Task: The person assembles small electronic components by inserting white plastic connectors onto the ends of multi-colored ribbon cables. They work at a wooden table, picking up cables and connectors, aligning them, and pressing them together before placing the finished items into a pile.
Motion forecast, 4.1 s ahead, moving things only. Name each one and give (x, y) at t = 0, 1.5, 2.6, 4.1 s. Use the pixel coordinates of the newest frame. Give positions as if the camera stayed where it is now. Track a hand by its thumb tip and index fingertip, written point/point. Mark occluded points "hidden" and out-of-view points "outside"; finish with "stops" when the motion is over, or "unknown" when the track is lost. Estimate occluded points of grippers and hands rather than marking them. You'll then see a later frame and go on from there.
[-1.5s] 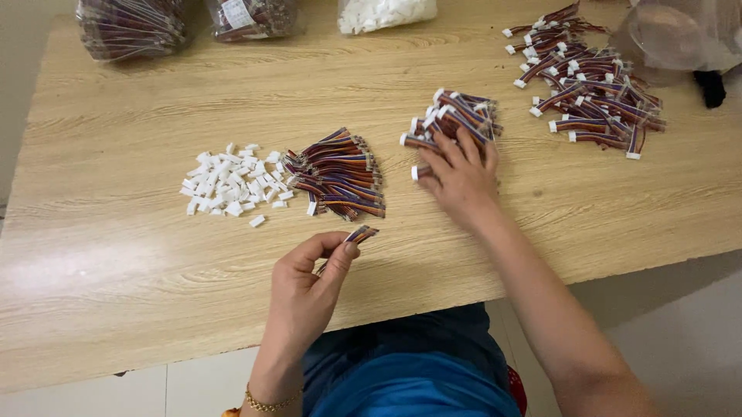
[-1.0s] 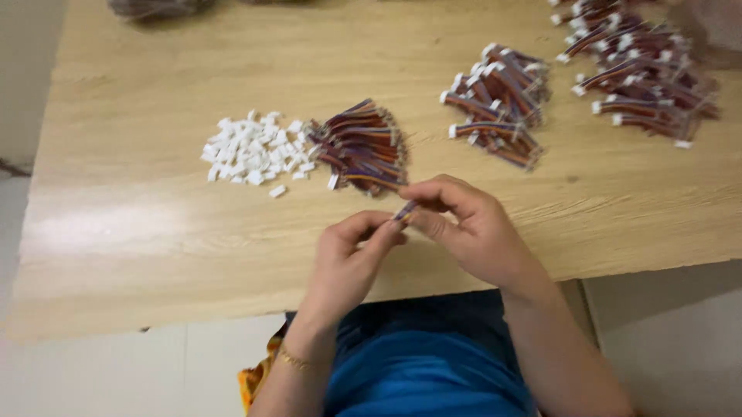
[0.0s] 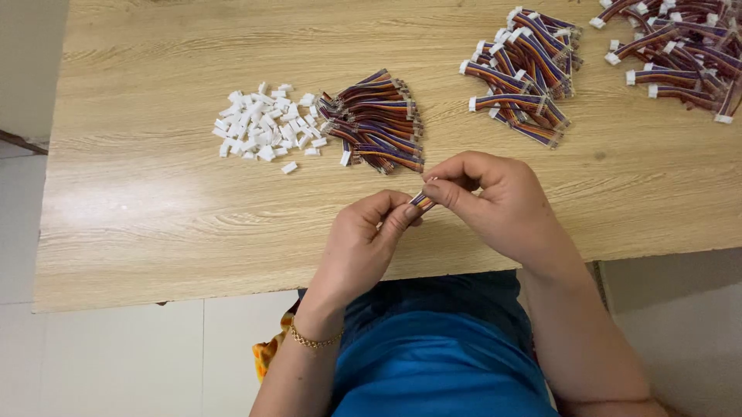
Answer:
multi-colored ribbon cable: (422, 204) (428, 184) (420, 192) (422, 199)
left hand: (414, 206)/(421, 213) (405, 183)/(407, 175) (393, 186)/(398, 184) (374, 182)/(384, 167)
right hand: (427, 182)/(426, 177) (421, 181)/(418, 191) (407, 191)/(406, 193) (414, 197)/(416, 208)

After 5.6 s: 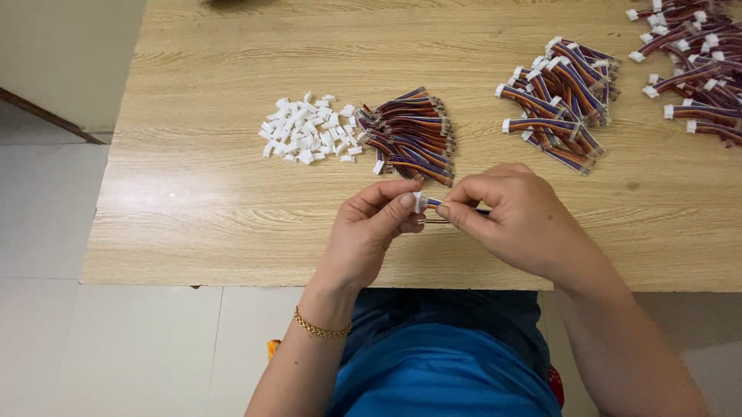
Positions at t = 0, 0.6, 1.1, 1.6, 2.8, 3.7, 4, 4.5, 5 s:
right hand: (442, 208)/(449, 218) (441, 208)/(448, 218) (441, 207)/(442, 218) (442, 205)/(447, 215) (437, 207)/(442, 214) (439, 207)/(438, 208) stops

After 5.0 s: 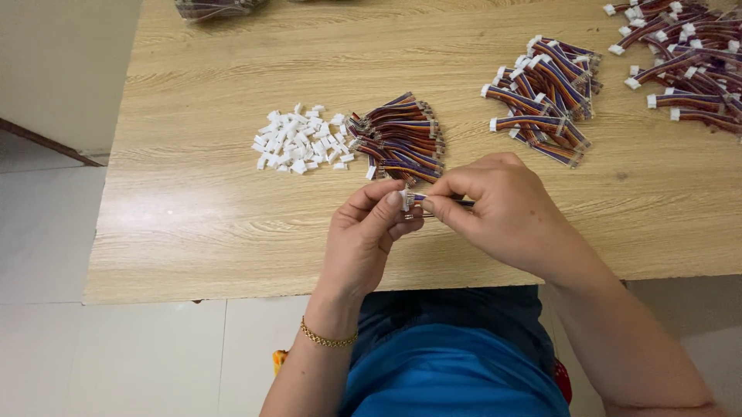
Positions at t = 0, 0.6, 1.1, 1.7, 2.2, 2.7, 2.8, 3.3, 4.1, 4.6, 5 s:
left hand: (396, 198)/(401, 187) (400, 201)/(403, 190) (397, 202)/(398, 191) (398, 204)/(398, 192) (399, 205)/(399, 194) (403, 205)/(405, 195) stops

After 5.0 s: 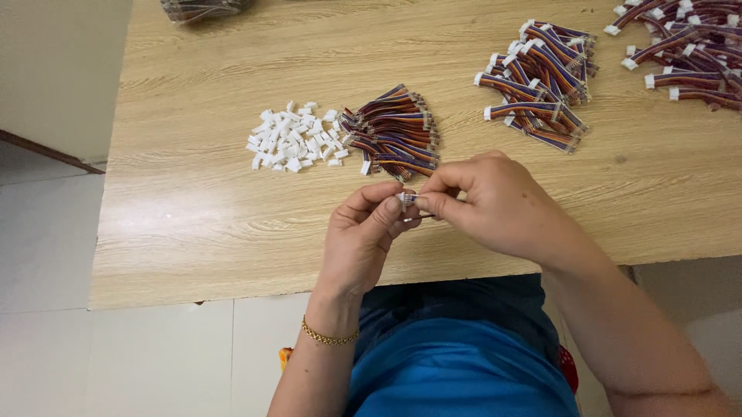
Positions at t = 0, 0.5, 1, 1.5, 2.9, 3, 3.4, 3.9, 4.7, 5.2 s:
multi-colored ribbon cable: (436, 200) (435, 201) (436, 201) (434, 199) (437, 154) (436, 152) (426, 150) (418, 139) (424, 109) (419, 101)
white plastic connector: (403, 200) (402, 200) (407, 199) (405, 196) (417, 145) (416, 144) (412, 147) (404, 137) (407, 106) (404, 98)
left hand: (396, 203)/(397, 191) (396, 202)/(396, 186) (401, 202)/(400, 186) (400, 200)/(404, 188) (414, 148)/(416, 138) (414, 145)/(416, 136) (411, 144)/(413, 136) (401, 138)/(406, 127) (403, 107)/(410, 93) (400, 101)/(410, 87)
right hand: (420, 201)/(420, 206) (420, 197)/(428, 203) (421, 201)/(431, 203) (421, 197)/(434, 202) (430, 145)/(440, 157) (429, 145)/(441, 153) (425, 148)/(433, 157) (418, 138)/(427, 145) (420, 111)/(436, 111) (417, 104)/(429, 107)

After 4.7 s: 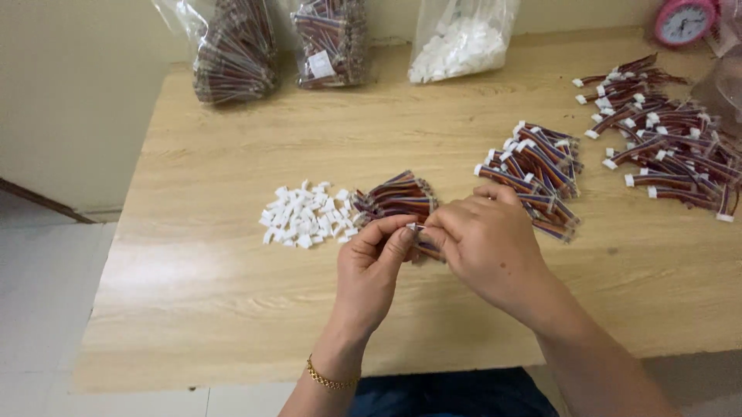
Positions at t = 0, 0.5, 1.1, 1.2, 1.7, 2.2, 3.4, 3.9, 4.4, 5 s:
multi-colored ribbon cable: (427, 229) (422, 223) (422, 230) (423, 234) (428, 254) (427, 251) (422, 242) (420, 233) (414, 229) (418, 217)
white plastic connector: (412, 227) (409, 221) (410, 229) (411, 231) (410, 247) (411, 247) (409, 240) (409, 233) (402, 227) (404, 218)
left hand: (408, 229)/(414, 217) (406, 224)/(414, 212) (406, 232)/(413, 220) (407, 231)/(412, 219) (408, 248)/(412, 238) (409, 247)/(414, 236) (408, 241)/(413, 233) (408, 233)/(412, 226) (403, 230)/(405, 221) (406, 232)/(409, 235)
right hand: (423, 231)/(437, 230) (420, 226)/(430, 228) (424, 232)/(437, 233) (419, 240)/(435, 241) (427, 258)/(425, 265) (427, 253)/(426, 258) (421, 245)/(429, 248) (421, 231)/(428, 238) (414, 219)/(417, 236) (419, 213)/(421, 221)

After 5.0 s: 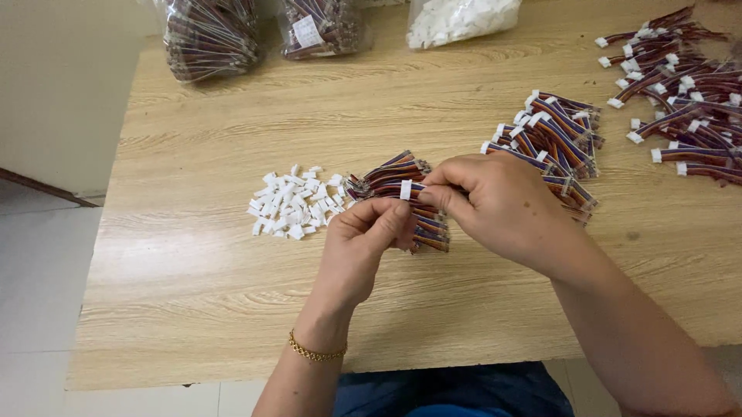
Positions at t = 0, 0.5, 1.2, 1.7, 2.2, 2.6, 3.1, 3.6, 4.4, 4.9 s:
left hand: (407, 207)/(410, 209) (398, 202)/(404, 210) (397, 197)/(401, 186) (389, 199)/(399, 185) (393, 201)/(403, 187) (395, 201)/(403, 187) (393, 201)/(399, 187) (394, 200)/(400, 190) (398, 200)/(403, 190) (400, 201)/(402, 191)
right hand: (427, 187)/(429, 197) (418, 196)/(413, 187) (415, 203)/(423, 203) (417, 209)/(427, 218) (420, 207)/(430, 216) (423, 205)/(433, 216) (418, 205)/(428, 215) (416, 205)/(428, 214) stops

